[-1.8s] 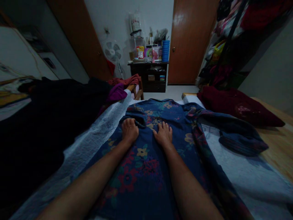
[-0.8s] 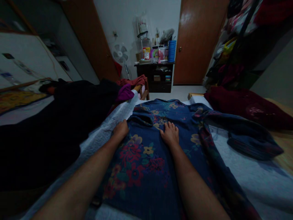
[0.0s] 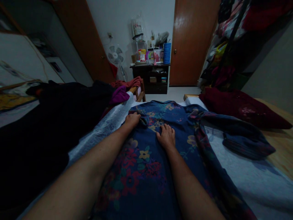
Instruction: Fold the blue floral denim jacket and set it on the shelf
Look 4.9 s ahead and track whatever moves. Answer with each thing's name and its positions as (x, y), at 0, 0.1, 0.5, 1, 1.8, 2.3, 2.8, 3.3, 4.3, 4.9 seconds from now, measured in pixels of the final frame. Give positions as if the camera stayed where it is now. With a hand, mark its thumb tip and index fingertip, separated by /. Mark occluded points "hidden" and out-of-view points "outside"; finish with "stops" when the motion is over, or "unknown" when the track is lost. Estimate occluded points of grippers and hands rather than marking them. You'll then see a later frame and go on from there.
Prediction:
left hand: (139, 118)/(140, 116) (136, 112)/(137, 112) (137, 118)/(140, 111) (130, 120)/(128, 120) (132, 122)/(131, 120) (131, 124)/(131, 121) (133, 125)/(132, 121) (134, 125)/(132, 121) (134, 125)/(132, 121) (137, 127)/(133, 122)
right hand: (158, 132)/(161, 126) (158, 132)/(161, 126) (158, 132)/(161, 126) (158, 132)/(161, 126) (157, 133)/(159, 125) (176, 130)/(184, 125) (198, 127)/(204, 123) (200, 126)/(204, 126) (206, 120)/(210, 120) (206, 122)/(213, 124)

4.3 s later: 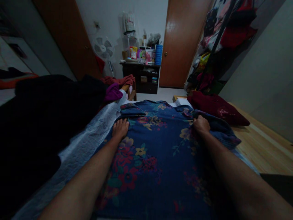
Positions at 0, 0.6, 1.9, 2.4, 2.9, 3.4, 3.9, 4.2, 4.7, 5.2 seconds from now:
left hand: (128, 123)/(125, 120) (131, 125)/(127, 121) (178, 138)/(177, 131) (190, 136)/(186, 128) (189, 158)/(187, 145) (186, 208)/(190, 184) (107, 153)/(109, 145) (106, 151)/(109, 146) (91, 165)/(96, 161) (131, 181)/(132, 164)
right hand: (194, 119)/(196, 119) (193, 121)/(199, 122) (195, 131)/(199, 131) (198, 143)/(198, 140) (199, 144)/(200, 139) (191, 146)/(190, 138) (156, 153)/(158, 143) (157, 153)/(159, 143) (157, 153)/(159, 143) (156, 156)/(159, 144)

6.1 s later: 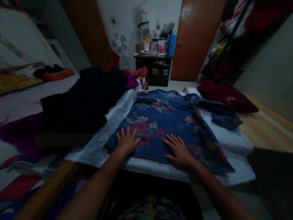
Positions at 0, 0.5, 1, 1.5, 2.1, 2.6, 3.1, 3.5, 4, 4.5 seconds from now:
left hand: (140, 139)/(137, 130) (164, 144)/(164, 133) (166, 121)/(167, 121) (163, 106)/(161, 103) (166, 107)/(166, 104) (167, 109)/(168, 105) (168, 109)/(169, 105) (168, 109)/(168, 104) (169, 108)/(167, 103) (169, 108)/(165, 102)
right hand: (167, 155)/(164, 140) (164, 124)/(164, 118) (165, 112)/(167, 108) (166, 111)/(168, 107) (175, 102)/(176, 103) (175, 98)/(176, 97) (182, 95)/(181, 96) (183, 91)/(183, 93) (178, 92)/(177, 94) (179, 93)/(179, 92)

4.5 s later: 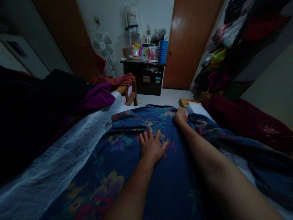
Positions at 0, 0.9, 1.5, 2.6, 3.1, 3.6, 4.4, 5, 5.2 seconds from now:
blue floral denim jacket: (153, 166) (155, 168) (151, 169) (152, 173) stops
left hand: (166, 143)/(159, 130) (158, 137)/(149, 128) (149, 135)/(147, 124) (122, 125)/(122, 120) (146, 133)/(147, 125) (134, 128)/(136, 124) (124, 142)/(117, 130) (127, 143)/(121, 134) (139, 145)/(133, 134)
right hand: (179, 112)/(178, 111) (174, 125)/(179, 120) (158, 136)/(163, 128) stops

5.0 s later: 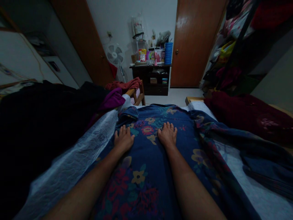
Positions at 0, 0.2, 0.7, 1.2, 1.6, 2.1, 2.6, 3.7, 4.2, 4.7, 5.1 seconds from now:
left hand: (135, 135)/(130, 128) (144, 136)/(140, 128) (132, 129)/(131, 126) (134, 130)/(134, 124) (131, 124)/(131, 124) (129, 123)/(128, 124) (128, 123)/(126, 115) (136, 122)/(135, 113) (130, 121)/(129, 119) (124, 117)/(124, 114) (134, 119)/(135, 114)

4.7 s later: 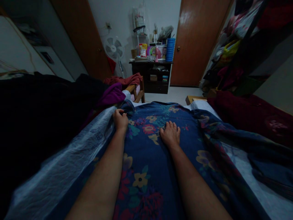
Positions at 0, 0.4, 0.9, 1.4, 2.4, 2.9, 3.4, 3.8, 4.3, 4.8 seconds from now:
left hand: (124, 114)/(124, 111) (135, 117)/(136, 112) (144, 123)/(140, 117) (137, 131)/(135, 123) (139, 148)/(135, 136) (133, 147)/(127, 136) (132, 147)/(126, 137) (155, 161)/(156, 147) (154, 166)/(146, 150) (153, 166)/(145, 151)
right hand: (162, 128)/(166, 123) (162, 128)/(166, 123) (162, 128)/(166, 123) (162, 128)/(167, 123) (163, 129)/(166, 123) (162, 131)/(167, 124) (179, 144)/(183, 135) (163, 159)/(162, 146) (172, 161)/(178, 149) (177, 172)/(183, 158)

